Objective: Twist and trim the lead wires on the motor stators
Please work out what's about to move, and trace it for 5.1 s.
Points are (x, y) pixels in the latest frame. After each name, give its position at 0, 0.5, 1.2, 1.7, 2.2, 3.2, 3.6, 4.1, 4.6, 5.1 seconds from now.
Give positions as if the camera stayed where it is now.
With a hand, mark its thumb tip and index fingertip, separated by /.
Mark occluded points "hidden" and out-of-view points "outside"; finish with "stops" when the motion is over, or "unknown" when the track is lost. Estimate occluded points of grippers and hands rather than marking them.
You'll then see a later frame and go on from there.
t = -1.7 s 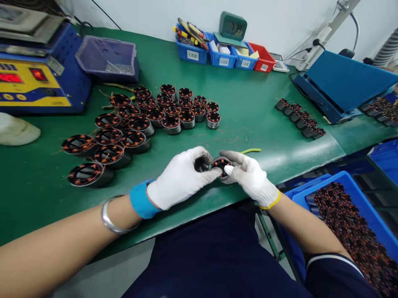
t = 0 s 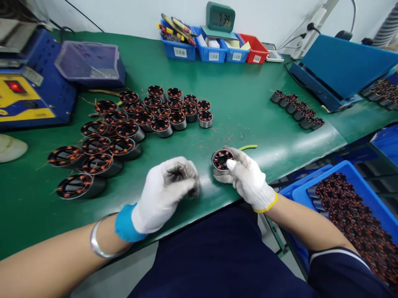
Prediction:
copper-wound motor stator: (223, 164) (214, 170) (209, 177) (199, 171) (205, 179) stops
green-handled wire cutters: (239, 151) (239, 151) (239, 151) (239, 151) (239, 151) (239, 151) (239, 151) (238, 159) (228, 160) (226, 163)
left hand: (204, 181)/(198, 183) (177, 137)/(177, 153) (179, 140)/(173, 156) (210, 167)/(207, 162) (205, 162)/(205, 170) (198, 154)/(196, 157) (205, 170)/(199, 148) (210, 170)/(203, 152) stops
right hand: (226, 161)/(226, 151) (215, 169)/(223, 155) (215, 177)/(222, 161) (202, 200)/(210, 171) (198, 192)/(208, 172) (197, 194)/(208, 177) (234, 193)/(233, 142) (251, 166)/(248, 157) (241, 167)/(227, 147) (239, 168)/(228, 154)

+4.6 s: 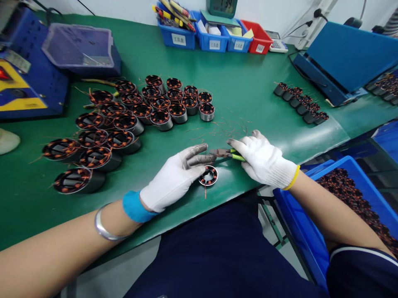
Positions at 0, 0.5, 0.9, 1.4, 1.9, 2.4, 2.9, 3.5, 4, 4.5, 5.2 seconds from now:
copper-wound motor stator: (208, 176) (208, 176) (208, 176) (208, 176) (206, 177) (207, 177) (299, 112) (302, 118) stops
copper-wound motor stator: (161, 120) (161, 120) (161, 120) (161, 120) (161, 120) (161, 120) (160, 118) (205, 175) stops
green-handled wire cutters: (231, 154) (229, 158) (230, 153) (223, 150) (223, 144) (243, 144) stops
left hand: (212, 166)/(206, 146) (212, 166)/(208, 146) (213, 166)/(207, 146) (212, 165)/(208, 145) (209, 166)/(206, 143) (181, 145)/(171, 123) (177, 137)/(169, 123) (209, 199)/(204, 151) (210, 191)/(206, 143) (215, 179)/(207, 142) (213, 177)/(209, 140)
right hand: (244, 162)/(230, 142) (242, 162)/(230, 149) (241, 160)/(229, 142) (236, 151)/(220, 137) (233, 149)/(227, 139) (211, 194)/(209, 175) (294, 114)/(298, 115) (226, 199)/(225, 171) (222, 200)/(225, 172) (225, 167)/(230, 171) (225, 164)/(227, 169)

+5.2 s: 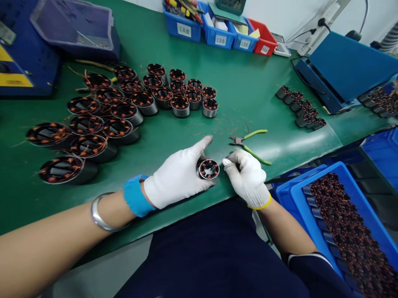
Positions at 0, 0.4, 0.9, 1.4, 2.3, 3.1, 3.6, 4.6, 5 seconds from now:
copper-wound motor stator: (208, 170) (209, 170) (207, 170) (209, 173) (210, 177) (211, 176) (211, 175) (210, 173) (226, 172)
left hand: (215, 175)/(212, 137) (213, 176)/(216, 158) (212, 178)/(211, 160) (215, 175)/(220, 170) (216, 174)/(217, 176) (211, 174)/(215, 174) (212, 173)/(216, 174) (216, 180)/(215, 147) (225, 186)/(222, 161)
right hand: (227, 163)/(228, 168) (233, 165)/(234, 169) (217, 179)/(216, 166) (218, 187)/(218, 172) (249, 167)/(239, 151) (237, 171)/(232, 160) (233, 168)/(239, 175) (217, 175)/(220, 183) (235, 182)/(233, 187)

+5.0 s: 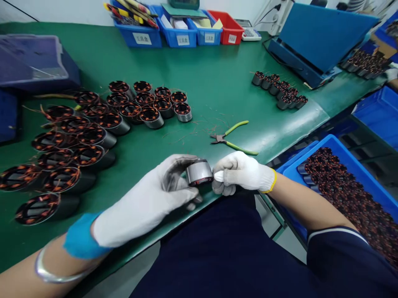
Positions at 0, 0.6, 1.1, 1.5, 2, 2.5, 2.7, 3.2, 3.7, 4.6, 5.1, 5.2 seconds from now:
copper-wound motor stator: (199, 173) (201, 185) (193, 187) (194, 187) (193, 181) (188, 175) (182, 171) (173, 163) stops
green-handled wire cutters: (226, 139) (226, 139) (226, 139) (226, 139) (226, 139) (226, 139) (226, 139) (234, 137) (238, 137) (210, 165) stops
left hand: (202, 187)/(199, 163) (201, 179)/(205, 187) (196, 165)/(204, 191) (200, 169)/(207, 183) (209, 187)/(206, 186) (204, 186)/(198, 172) (195, 180)/(188, 165) (183, 162)/(182, 163) (185, 158)/(183, 163) (184, 157)/(188, 158) stops
right hand: (211, 181)/(215, 186) (214, 181)/(217, 187) (209, 185)/(212, 189) (206, 187)/(212, 192) (209, 181)/(212, 186) (210, 171)/(208, 174) (230, 159)/(229, 159) (247, 154)/(239, 124) (243, 144)/(240, 133) (218, 182)/(204, 164) (220, 184)/(206, 163) (220, 184)/(205, 164)

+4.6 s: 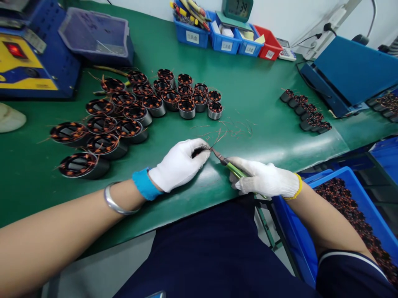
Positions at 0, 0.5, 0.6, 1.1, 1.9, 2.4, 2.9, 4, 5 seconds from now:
copper-wound motor stator: (198, 153) (198, 153) (199, 153) (198, 153) (180, 130) (212, 159) (221, 155) (225, 157) (222, 160)
green-handled wire cutters: (231, 166) (232, 166) (232, 167) (229, 164) (253, 146) stops
left hand: (210, 153)/(211, 155) (210, 153)/(212, 155) (209, 153)/(212, 155) (209, 153)/(211, 156) (200, 137)/(184, 122) (215, 166)/(218, 142) (223, 167)/(210, 171) (212, 178)/(192, 184) (181, 112)/(173, 131)
right hand: (236, 185)/(224, 164) (238, 187)/(225, 164) (238, 188)/(225, 164) (233, 180)/(222, 167) (203, 210)/(198, 172) (216, 167)/(216, 153) (223, 160)/(227, 149) (231, 158)/(232, 150) (223, 158)/(228, 151)

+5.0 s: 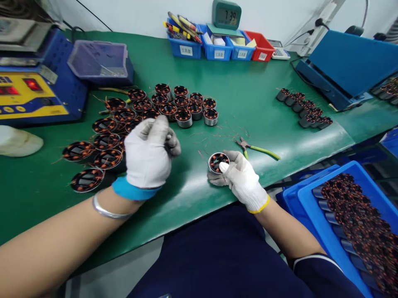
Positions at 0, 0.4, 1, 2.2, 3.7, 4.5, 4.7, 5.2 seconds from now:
copper-wound motor stator: (219, 165) (214, 169) (216, 168) (203, 170) (201, 168) stops
green-handled wire cutters: (248, 148) (248, 148) (248, 148) (244, 160) (195, 185) (192, 183) (189, 182) (239, 152)
left hand: (174, 124)/(169, 142) (185, 131)/(180, 150) (167, 121)/(179, 123) (213, 154)/(205, 139) (203, 148)/(187, 159) (198, 165)/(192, 166) (181, 131)/(181, 133) (204, 156)/(201, 137)
right hand: (218, 164)/(225, 155) (212, 166)/(221, 158) (213, 166)/(222, 157) (255, 176)/(257, 163) (207, 185)/(204, 171) (204, 188)/(204, 168) (203, 187)/(202, 167) (246, 157)/(241, 146)

